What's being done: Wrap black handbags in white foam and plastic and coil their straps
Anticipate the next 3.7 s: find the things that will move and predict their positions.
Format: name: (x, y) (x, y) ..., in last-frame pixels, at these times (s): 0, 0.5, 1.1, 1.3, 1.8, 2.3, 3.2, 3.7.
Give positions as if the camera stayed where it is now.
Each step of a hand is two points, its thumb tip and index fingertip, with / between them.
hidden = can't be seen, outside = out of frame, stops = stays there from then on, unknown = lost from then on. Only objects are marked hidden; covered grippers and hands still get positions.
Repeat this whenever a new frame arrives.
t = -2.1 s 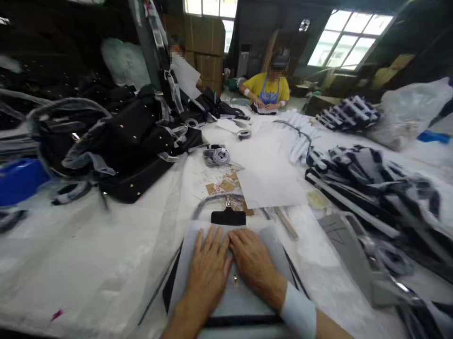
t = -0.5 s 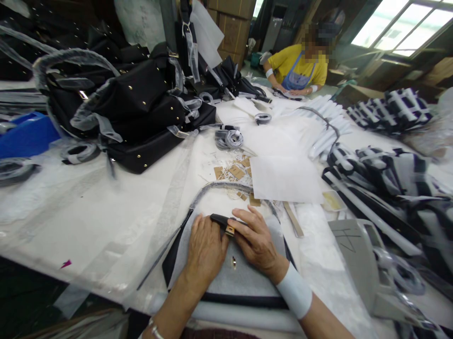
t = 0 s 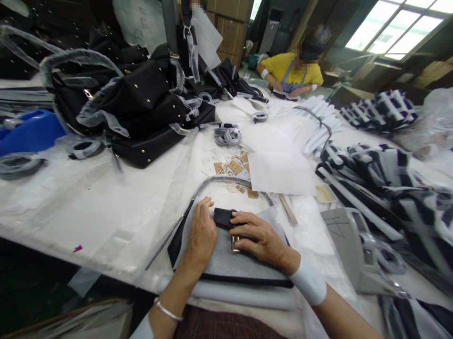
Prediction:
left hand: (204, 218)/(214, 205) (212, 217)/(217, 213) (232, 280)/(239, 263) (233, 280)/(239, 264) (232, 279)/(239, 264) (234, 286)/(241, 265) (228, 268)/(241, 258) (228, 276)/(241, 259)
right hand: (235, 247)/(230, 236) (231, 256)/(231, 253) (232, 252)/(230, 250) (232, 252)/(230, 250) (237, 256)/(233, 258) (258, 317)/(247, 301) (253, 278)/(241, 264) (256, 284)/(243, 269)

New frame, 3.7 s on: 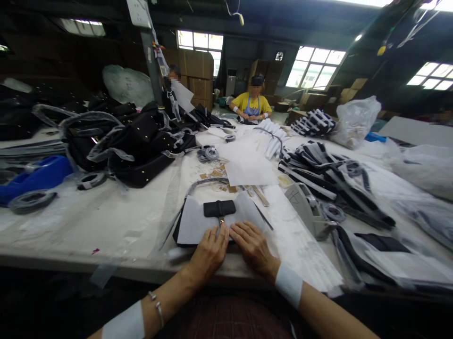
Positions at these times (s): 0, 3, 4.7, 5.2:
black handbag wrapped in white foam: (219, 219) (207, 211) hidden hidden
white foam sheet: (251, 172) (251, 172) (246, 159) (236, 155)
left hand: (220, 244)/(228, 231) (210, 224)/(217, 215) unknown
right hand: (239, 240)/(229, 232) (223, 218)/(221, 213) (262, 167)/(261, 169) (271, 200)/(269, 197)

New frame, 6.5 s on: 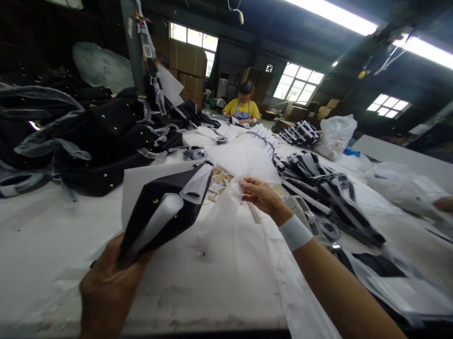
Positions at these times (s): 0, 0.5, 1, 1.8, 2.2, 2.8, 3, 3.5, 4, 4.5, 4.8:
black handbag wrapped in white foam: (166, 209) (170, 210) (171, 210) (171, 207) (187, 232) (203, 241) (203, 242) (203, 239) (201, 236) stops
clear plastic strip: (225, 217) (213, 254) (213, 264) (231, 256) (224, 228) (216, 199) (218, 197) (222, 193) (222, 231) (220, 258) (186, 308)
left hand: (148, 242)/(135, 231) (154, 240)/(140, 232) (157, 240)/(142, 229) (154, 241)/(141, 230) (173, 255)/(185, 242) (202, 271)/(213, 256) (203, 274)/(214, 258) (205, 266)/(216, 251) (206, 262)/(215, 249) (205, 252)/(219, 243) (201, 241)/(218, 230)
right hand: (242, 185)/(241, 183) (213, 253)/(198, 249) (202, 255)/(202, 256) (208, 219)/(212, 229) unknown

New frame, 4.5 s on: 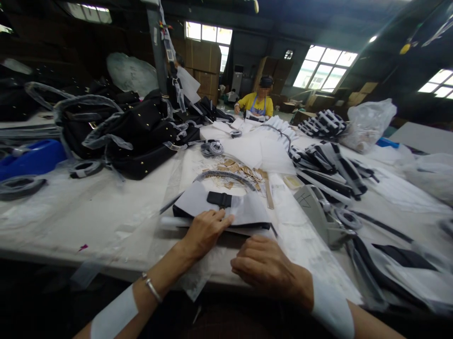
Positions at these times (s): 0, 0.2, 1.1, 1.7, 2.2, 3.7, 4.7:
black handbag wrapped in white foam: (219, 209) (219, 209) (227, 187) (223, 184) (222, 213) stops
clear plastic strip: (234, 226) (207, 262) (208, 249) (255, 259) (250, 242) (244, 246) (245, 245)
left hand: (221, 224)/(233, 218) (218, 215)/(232, 208) (224, 196)/(233, 180) (220, 192)/(230, 177) (226, 236)/(238, 226) (233, 239)/(239, 234) (234, 237)/(242, 234)
right hand: (237, 266)/(234, 268) (222, 269)/(215, 263) (220, 243)/(211, 234) (246, 258)/(248, 264) (258, 243)/(253, 240) (244, 230)/(244, 235) (251, 261)/(248, 263)

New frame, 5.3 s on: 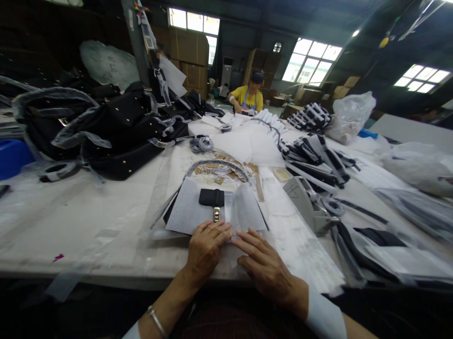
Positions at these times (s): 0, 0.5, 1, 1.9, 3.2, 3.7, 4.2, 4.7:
clear plastic strip: (233, 226) (233, 227) (231, 226) (231, 210) stops
left hand: (222, 236)/(235, 232) (229, 234)/(233, 231) (228, 233)/(234, 230) (227, 227)/(233, 224) (235, 238)/(238, 226) (234, 238)/(239, 227) stops
right hand: (245, 261)/(238, 265) (246, 256)/(236, 258) (242, 267)/(234, 275) (232, 218)/(233, 218) (323, 203)/(324, 210) (313, 196)/(318, 203) (340, 202)/(345, 208) (343, 231)/(354, 240)

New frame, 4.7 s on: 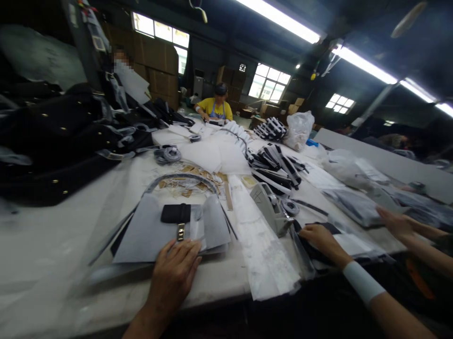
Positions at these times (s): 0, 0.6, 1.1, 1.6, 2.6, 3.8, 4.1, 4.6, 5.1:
black handbag wrapped in white foam: (176, 231) (173, 231) (174, 232) (168, 230) (183, 229) (185, 226) (180, 222) hidden hidden
clear plastic strip: (197, 226) (196, 236) (193, 226) (189, 218) (204, 221) (207, 222) (204, 216) hidden hidden
left hand: (195, 255)/(202, 245) (195, 257)/(201, 245) (195, 257)/(200, 245) (194, 258)/(200, 247) (152, 267)/(162, 255) (141, 264)/(161, 245) (140, 260)/(157, 240) unknown
right hand: (297, 230)/(304, 236) (197, 236)/(196, 233) (192, 205)/(189, 193) (180, 230)/(177, 235) (179, 260)/(165, 256) (167, 249)/(161, 242) (163, 246)/(162, 240) (231, 236)/(224, 236) (243, 231)/(247, 237)

